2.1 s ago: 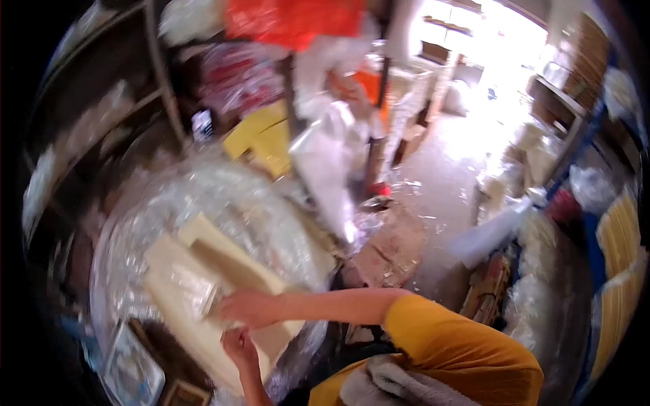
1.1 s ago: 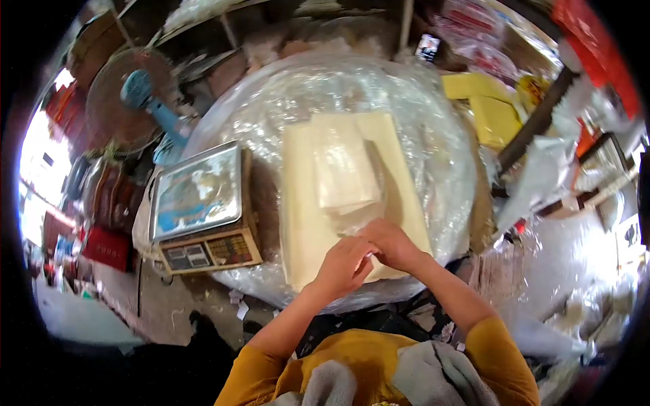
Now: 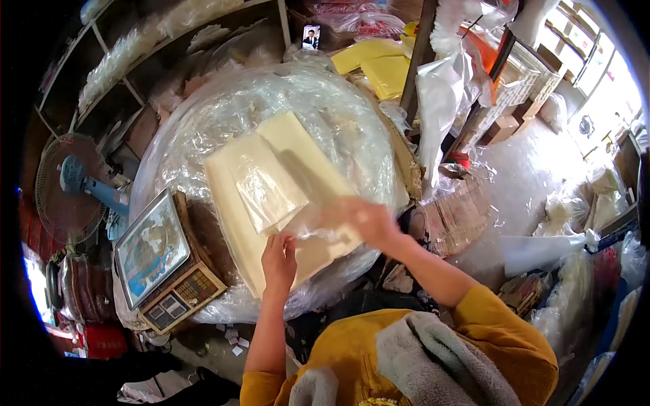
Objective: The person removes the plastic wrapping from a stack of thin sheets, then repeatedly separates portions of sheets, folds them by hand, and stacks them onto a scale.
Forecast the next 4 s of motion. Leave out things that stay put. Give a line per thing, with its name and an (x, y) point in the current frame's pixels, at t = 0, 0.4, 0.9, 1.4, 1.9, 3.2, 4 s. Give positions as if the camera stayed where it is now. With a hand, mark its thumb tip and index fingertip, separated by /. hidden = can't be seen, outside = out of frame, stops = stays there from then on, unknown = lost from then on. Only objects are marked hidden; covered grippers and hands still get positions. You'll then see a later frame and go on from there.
wrapped packet of folded pale sheets: (266, 187) (256, 166) stops
clear plastic carrier bag: hidden hidden (362, 220) (328, 270) (348, 256) (256, 257) (285, 277)
left hand: (290, 242)/(290, 235) (281, 227)/(267, 206) (326, 228)/(327, 218) (299, 266)/(291, 241) (313, 272)/(317, 277) (192, 278)/(200, 276) (306, 297)/(303, 268)
right hand: (347, 213)/(343, 202) (440, 150)/(444, 149) (352, 274)/(351, 264) (348, 248)/(349, 247) (321, 285)/(329, 280) (441, 165)/(443, 162) (335, 283)/(337, 280)

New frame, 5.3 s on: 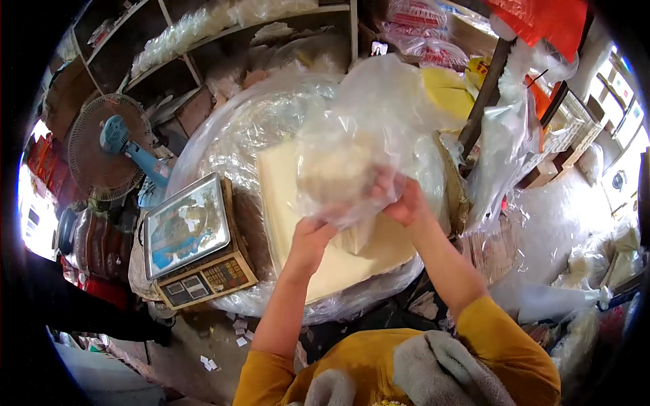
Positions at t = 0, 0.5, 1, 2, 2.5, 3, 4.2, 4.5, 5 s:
wrapped packet of folded pale sheets: (340, 183) (328, 193) (330, 257) (326, 187) (328, 195) (335, 210) (336, 213) stops
clear plastic carrier bag: (361, 142) (341, 197) (344, 258) (336, 199) (333, 211) (339, 224) (347, 227) (346, 229) (356, 229)
left hand: (334, 225)/(342, 211) (313, 214)/(314, 212) (301, 189)/(306, 187) (356, 269)/(361, 263) (345, 272)/(348, 273) (310, 276)/(306, 269) (357, 275)/(352, 273) (353, 283)/(348, 282) (367, 284)/(369, 276)
right hand: (392, 169)/(376, 166) (372, 218)/(368, 216) (362, 207)/(365, 210) (356, 273)/(346, 266) (356, 261)/(358, 257) (395, 259)/(400, 258) (366, 289)/(362, 278) (373, 288)/(364, 275) (379, 287)/(379, 285)

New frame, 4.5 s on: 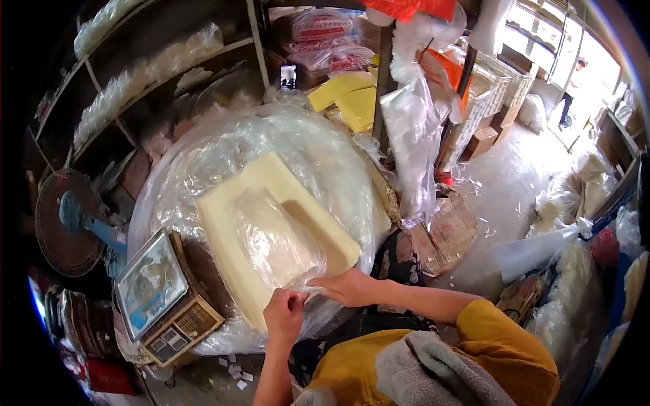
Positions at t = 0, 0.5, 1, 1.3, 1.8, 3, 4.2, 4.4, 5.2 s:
wrapped packet of folded pale sheets: (274, 239) (301, 237) (293, 239) (290, 241) (253, 263) (508, 214) (511, 212) (514, 210) (517, 196)
clear plastic carrier bag: (281, 249) (309, 246) (301, 249) (297, 250) (267, 259) (517, 211) (516, 206) (519, 203) (523, 189)
left hand: (303, 296)/(298, 297) (316, 294)/(314, 286) (312, 295)/(311, 294) (309, 296)/(306, 296) (260, 272)/(247, 259) (267, 278)/(254, 264) stops
right hand: (325, 296)/(311, 287) (326, 294)/(325, 291) (326, 295)/(323, 291) (318, 288)/(319, 287) (431, 214)/(417, 173) (569, 147)/(566, 149) (565, 131)/(563, 134) (565, 129)/(563, 132) (562, 120)/(561, 124)

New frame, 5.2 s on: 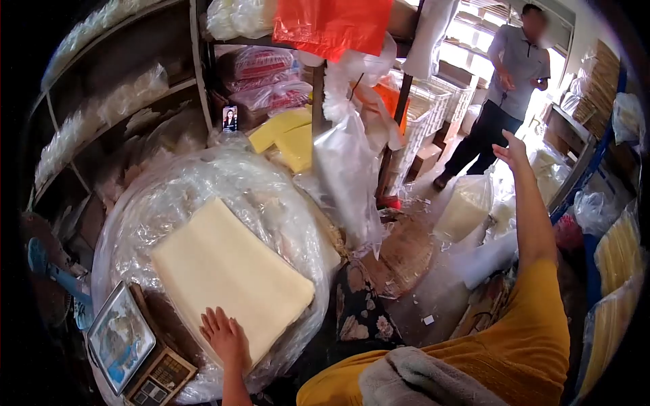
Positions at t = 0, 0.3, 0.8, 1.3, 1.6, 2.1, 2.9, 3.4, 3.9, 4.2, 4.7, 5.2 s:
wrapped packet of folded pale sheets: (463, 210) (464, 207) (458, 204) (485, 195) (501, 178) (433, 215) (433, 215) hidden hidden hidden hidden hidden
clear plastic carrier bag: (468, 203) (469, 201) (464, 200) (491, 189) (505, 173) (431, 213) (431, 213) hidden hidden hidden hidden hidden
thin pale yellow sheet: (232, 279) (232, 279) (232, 279) (232, 279) (232, 279) (232, 279) (232, 283) (220, 274) (203, 250) (199, 239) (225, 271) (231, 276)
left hand: (232, 321)/(218, 310) (231, 321)/(217, 309) (232, 322)/(219, 309) (229, 328)/(217, 313) (222, 336)/(212, 323) (237, 371)/(214, 358) (234, 372)/(224, 359) (238, 338)/(223, 323) (237, 315)/(212, 296) (233, 310)/(211, 295) (210, 340)/(210, 333) (193, 319)/(181, 313)
right hand: (503, 129)/(502, 133) (503, 125)/(504, 132) (508, 125)/(504, 126) (518, 125)/(511, 122) (509, 120)/(509, 115) (278, 332)/(273, 329) (235, 337)/(230, 330) (217, 297)/(217, 292) (166, 262)/(160, 262) (201, 289)/(184, 289) (308, 291)/(295, 286) (261, 256)/(259, 246)

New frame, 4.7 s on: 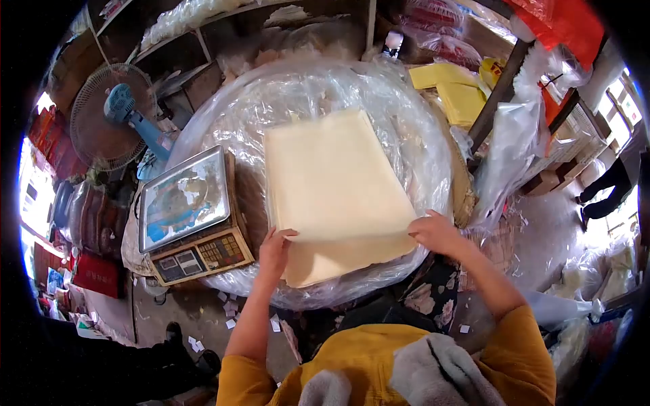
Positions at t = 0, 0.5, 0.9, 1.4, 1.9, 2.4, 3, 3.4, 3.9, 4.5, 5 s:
thin pale yellow sheet: (333, 181) (335, 188) (333, 190) (340, 185) (333, 223) (330, 209) (338, 203) (333, 208) (193, 186) (194, 200) (194, 200)
thin pale yellow sheet: (345, 257) (345, 257) (345, 257) (345, 257) (345, 257) (345, 257) (345, 257) (345, 257) (345, 257) (345, 257) (306, 212)
left hand: (287, 240)/(293, 233) (284, 213)/(274, 200) (325, 234)/(312, 210) (300, 235)/(299, 227) (298, 260)/(297, 246) (321, 249)/(311, 224) (317, 209)/(300, 191) (314, 212)/(291, 195) (195, 221)/(181, 200) (281, 275)/(262, 261) (291, 271)/(286, 266)
right hand: (418, 241)/(408, 229) (388, 184)/(390, 174) (378, 184)/(382, 162) (335, 227)/(328, 200) (377, 246)/(369, 237) (359, 228)/(360, 196) (369, 199)/(379, 184) (355, 211)/(357, 192) (351, 253)/(347, 242) (312, 273)/(314, 274) (313, 268)/(315, 266)

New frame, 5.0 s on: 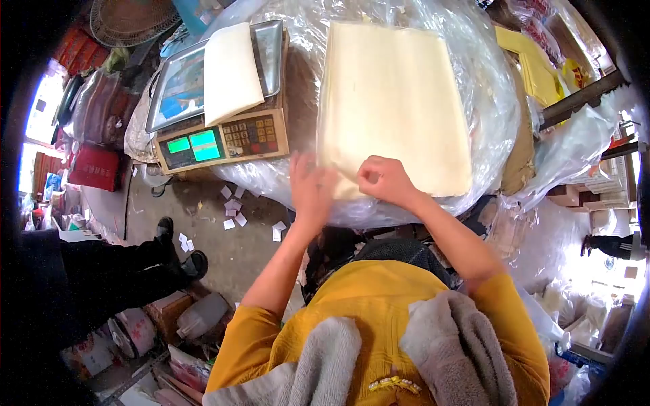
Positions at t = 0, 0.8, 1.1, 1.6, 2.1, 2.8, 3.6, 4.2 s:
thin pale yellow sheet: (392, 110) (409, 101) (415, 93) (412, 83) (440, 58) (416, 117) (413, 104) (415, 136)
left hand: (332, 177)/(327, 170) (323, 176)/(320, 167) (359, 182)/(362, 171) (393, 149)/(373, 112) (398, 144)/(376, 111) (329, 133)/(330, 122) (354, 151)/(360, 129) (343, 160)/(350, 143)
right hand: (362, 180)/(364, 178) (386, 141)/(382, 147) (399, 121)/(396, 125) (413, 151)/(408, 137) (473, 128)/(466, 101) (479, 159)/(478, 146) (422, 147)/(427, 127) (432, 183)/(422, 169)

